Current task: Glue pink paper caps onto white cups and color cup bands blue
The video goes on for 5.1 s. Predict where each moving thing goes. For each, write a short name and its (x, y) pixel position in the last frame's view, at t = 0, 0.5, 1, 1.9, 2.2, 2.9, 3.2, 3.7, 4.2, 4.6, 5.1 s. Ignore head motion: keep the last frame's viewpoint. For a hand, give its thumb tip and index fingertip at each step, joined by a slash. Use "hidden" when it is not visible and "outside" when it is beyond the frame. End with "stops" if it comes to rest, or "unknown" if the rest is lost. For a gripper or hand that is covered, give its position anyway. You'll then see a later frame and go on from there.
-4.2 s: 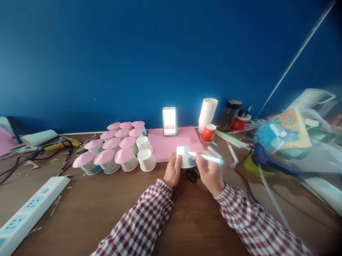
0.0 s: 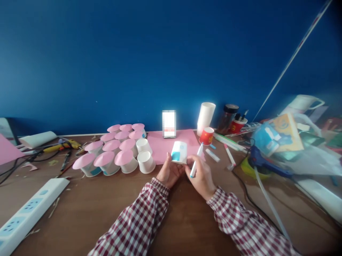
white marker with blue end: (196, 161) (204, 151) (195, 158) (194, 160) (193, 159) (192, 160) (196, 158) (201, 164) (196, 165) stops
white paper cup with blue band: (179, 152) (186, 147) (181, 150) (183, 150) (184, 151) (182, 151) stops
left hand: (169, 151)/(184, 153) (176, 155)/(177, 157) (184, 161)/(183, 158) (180, 159)/(180, 159) (180, 159)/(178, 159) (180, 160)/(180, 158) (166, 152)/(179, 154) (165, 153)/(176, 153) (166, 154)/(177, 153) stops
right hand: (187, 165)/(187, 160) (196, 155)/(196, 149) (189, 160)/(188, 156) (188, 163)/(185, 157) (187, 163)/(183, 158) (187, 164)/(182, 159) (189, 162)/(186, 155) (197, 163)/(191, 163) (191, 164)/(188, 162) stops

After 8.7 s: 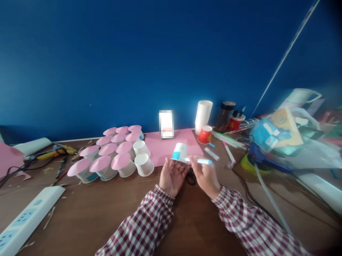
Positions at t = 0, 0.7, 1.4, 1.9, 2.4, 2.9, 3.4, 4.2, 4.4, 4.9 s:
white marker with blue end: (198, 161) (198, 161) (198, 161) (199, 161) (200, 160) (199, 161) (199, 161) (202, 159) (200, 160) (206, 157)
left hand: (167, 157)/(179, 156) (168, 157)/(180, 154) (167, 157)/(179, 154) (166, 157)/(178, 154) (166, 157)/(178, 153) (165, 156)/(177, 153) (165, 156)/(177, 153) (165, 157)/(176, 154) (165, 157)/(174, 154) (163, 157)/(172, 157)
right hand: (193, 160)/(188, 160) (191, 160)/(187, 161) (192, 160)/(188, 162) (194, 159)/(189, 161) (194, 158)/(190, 161) (194, 159)/(190, 162) (194, 159)/(190, 162) (195, 157)/(192, 163) (194, 158)/(192, 165) (202, 156)/(196, 158)

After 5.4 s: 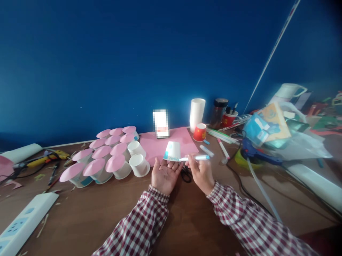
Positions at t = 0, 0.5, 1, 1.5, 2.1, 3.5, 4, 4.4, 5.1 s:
white marker with blue end: (194, 158) (195, 158) (195, 157) (201, 155) (196, 153) (170, 135) (148, 145) (99, 199) (146, 148)
white paper cup with blue band: (173, 151) (173, 151) (173, 151) (174, 153) (180, 158) (164, 144) (133, 153) (101, 208) (102, 209)
left hand: (158, 157)/(168, 155) (158, 157)/(168, 154) (158, 157)/(168, 155) (160, 157)/(170, 154) (163, 156)/(179, 154) (177, 174)/(189, 179) (200, 208)/(208, 212) unknown
right hand: (190, 157)/(186, 162) (189, 156)/(186, 162) (190, 155)/(187, 162) (196, 152)/(192, 147) (186, 153)/(188, 146) (163, 146)/(163, 135) (135, 156)/(134, 137) (92, 220)/(88, 204) (141, 157)/(139, 147)

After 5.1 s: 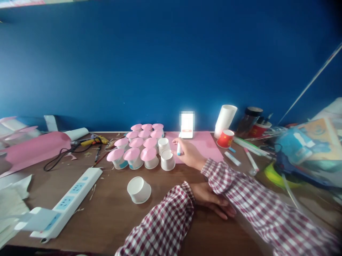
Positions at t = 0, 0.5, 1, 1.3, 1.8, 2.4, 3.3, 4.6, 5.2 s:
white marker with blue end: (179, 145) (174, 137) (169, 135) (180, 129) (231, 143) (222, 154) (229, 154) (223, 156) (219, 158)
plain white paper cup: (164, 145) (164, 145) (163, 144) (169, 138) (206, 145) (203, 151) (215, 147) (211, 150) (205, 152)
plain white paper cup: hidden hidden hidden hidden hidden hidden (201, 158) (164, 150) (171, 157)
right hand: (173, 152)/(172, 143) (166, 144)/(167, 136) (162, 145)/(164, 136) (171, 134)/(175, 127) (217, 143)/(223, 137) (209, 156)/(216, 144) (216, 154)/(229, 141) (212, 156)/(224, 143) (207, 159)/(218, 144)

